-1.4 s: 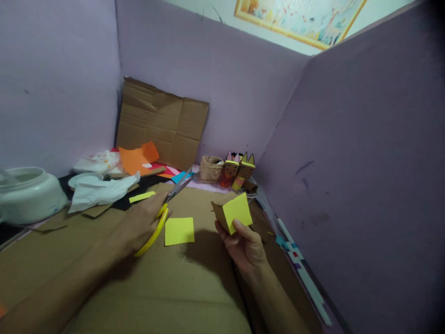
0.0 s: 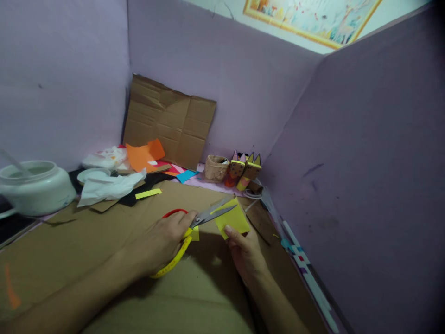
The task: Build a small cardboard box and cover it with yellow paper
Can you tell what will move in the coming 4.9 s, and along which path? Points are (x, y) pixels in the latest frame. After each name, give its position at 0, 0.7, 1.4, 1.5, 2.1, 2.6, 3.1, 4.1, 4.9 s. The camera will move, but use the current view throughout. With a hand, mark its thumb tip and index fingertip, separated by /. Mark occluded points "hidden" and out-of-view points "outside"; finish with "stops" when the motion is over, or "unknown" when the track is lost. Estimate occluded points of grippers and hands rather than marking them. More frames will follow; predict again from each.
red and yellow scissors: (190, 227) (190, 227) (191, 227) (191, 226) (191, 226) (189, 226) (173, 207) (150, 212) (150, 212)
small cardboard box with yellow paper face: (232, 220) (232, 220) (230, 221) (229, 221) (229, 221) (229, 222) (227, 219) (206, 228) (210, 223)
thin yellow paper strip: (222, 208) (223, 208) (220, 209) (220, 209) (219, 209) (211, 227) (202, 249) stops
left hand: (181, 234)/(197, 222) (181, 234)/(197, 223) (182, 235)/(197, 220) (182, 235)/(197, 222) (183, 233)/(197, 223) (180, 234)/(195, 222) (171, 212)/(176, 205) (196, 208)/(191, 203) (200, 214)/(199, 205)
right hand: (226, 227)/(232, 202) (226, 227)/(234, 202) (223, 230)/(229, 205) (223, 230)/(228, 206) (224, 229)/(227, 205) (224, 228)/(226, 206) (228, 229)/(228, 206) (209, 229)/(206, 218) (209, 233)/(219, 214)

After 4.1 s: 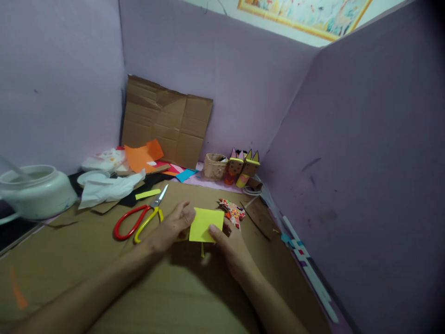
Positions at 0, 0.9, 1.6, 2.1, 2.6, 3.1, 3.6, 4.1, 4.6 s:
red and yellow scissors: (148, 213) (148, 213) (148, 213) (154, 209) (170, 219) (194, 233) stops
small cardboard box with yellow paper face: (206, 225) (209, 220) (230, 217) (235, 217) (238, 216) (239, 218) stops
left hand: (195, 206)/(190, 201) (199, 212)/(198, 204) (179, 215)/(179, 202) (157, 214)/(154, 207) unknown
right hand: (208, 227)/(205, 215) (208, 230)/(219, 211) (242, 208)/(232, 203) (252, 205)/(236, 203) (240, 210)/(240, 198) (235, 217)/(246, 201) (232, 218)/(243, 203) stops

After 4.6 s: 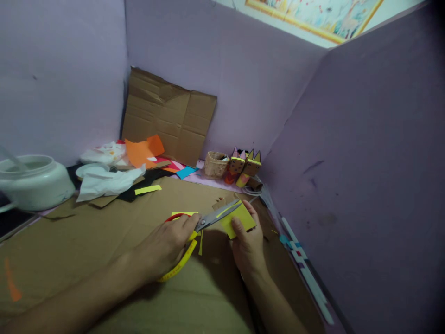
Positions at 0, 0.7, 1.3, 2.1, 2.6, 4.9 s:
red and yellow scissors: (194, 231) (194, 232) (187, 225) (150, 202) (145, 208) (145, 208)
small cardboard box with yellow paper face: (237, 219) (236, 219) (232, 217) (211, 224) (208, 224) (215, 223)
left hand: (186, 239)/(201, 223) (186, 239)/(201, 228) (189, 228)/(199, 226) (180, 205)/(180, 193) (203, 235)/(211, 214) (181, 209)/(177, 211)
right hand: (233, 217)/(244, 203) (233, 217)/(243, 204) (233, 214)/(238, 203) (228, 214)/(227, 204) (206, 227)/(206, 207) (212, 232)/(224, 210)

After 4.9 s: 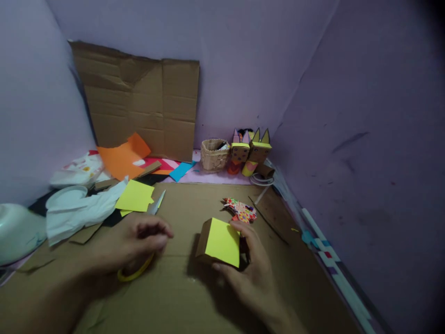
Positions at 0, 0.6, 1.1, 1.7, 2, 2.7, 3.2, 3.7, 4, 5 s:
small cardboard box with yellow paper face: (219, 243) (204, 248) stops
left hand: (172, 240)/(168, 240) (192, 258)/(188, 259) (196, 268)/(188, 272) (180, 251)/(174, 258) (177, 253)/(168, 263) (193, 302)/(196, 303) (187, 305)/(182, 322) (157, 244)/(193, 257) (166, 246)/(217, 311) (157, 235)/(180, 242)
right hand: (216, 257)/(228, 227) (207, 261)/(194, 260) (199, 267)/(195, 275) (200, 311)/(200, 322) (205, 297)/(209, 320) (181, 314)/(216, 310) (175, 325)/(211, 316) (224, 249)/(215, 248) (206, 273)/(191, 269) (238, 266)/(234, 286)

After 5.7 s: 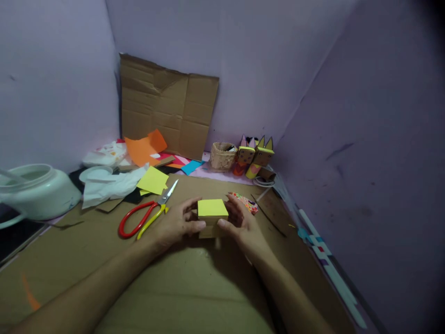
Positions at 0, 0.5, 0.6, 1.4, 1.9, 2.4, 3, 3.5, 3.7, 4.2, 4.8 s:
small cardboard box with yellow paper face: (212, 216) (207, 212) (208, 210) (213, 213) (218, 209) (199, 202) (207, 215) (205, 215) (204, 227) stops
left hand: (208, 224)/(204, 198) (204, 215)/(203, 196) (207, 220)/(201, 194) (196, 205)/(193, 193) (207, 218)/(198, 195) (202, 209)/(193, 191) (208, 233)/(200, 188) (193, 221)/(207, 194) (191, 229)/(218, 213) (193, 239)/(202, 195) (193, 197)/(192, 191)
right hand: (217, 221)/(223, 195) (217, 219)/(211, 203) (216, 222)/(211, 203) (222, 216)/(216, 204) (210, 226)/(225, 194) (207, 241)/(205, 213) (222, 223)/(221, 200) (207, 234)/(223, 207) (201, 246)/(218, 200) (201, 249)/(216, 204) (223, 203)/(219, 197)

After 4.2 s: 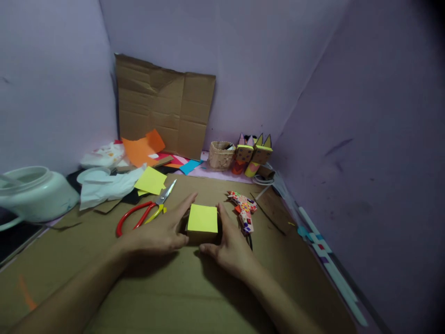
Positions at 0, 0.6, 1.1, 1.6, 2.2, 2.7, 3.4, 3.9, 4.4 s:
small cardboard box with yellow paper face: (202, 225) (203, 224) (203, 224) (203, 226) (205, 217) (193, 202) (186, 193) stops
colorful patterned glue gun: (243, 206) (243, 206) (243, 206) (243, 206) (243, 206) (242, 204) (258, 196) (236, 212) (236, 214)
left hand: (190, 239)/(199, 195) (190, 197)/(190, 191) (193, 197)/(192, 191) unknown
right hand: (199, 248)/(214, 203) (220, 202)/(217, 196) (217, 201)/(216, 196) (193, 243)/(216, 206) (214, 227)/(222, 199) (244, 210)/(252, 217) (251, 208)/(244, 208) (228, 226)/(226, 221) (227, 228)/(225, 226)

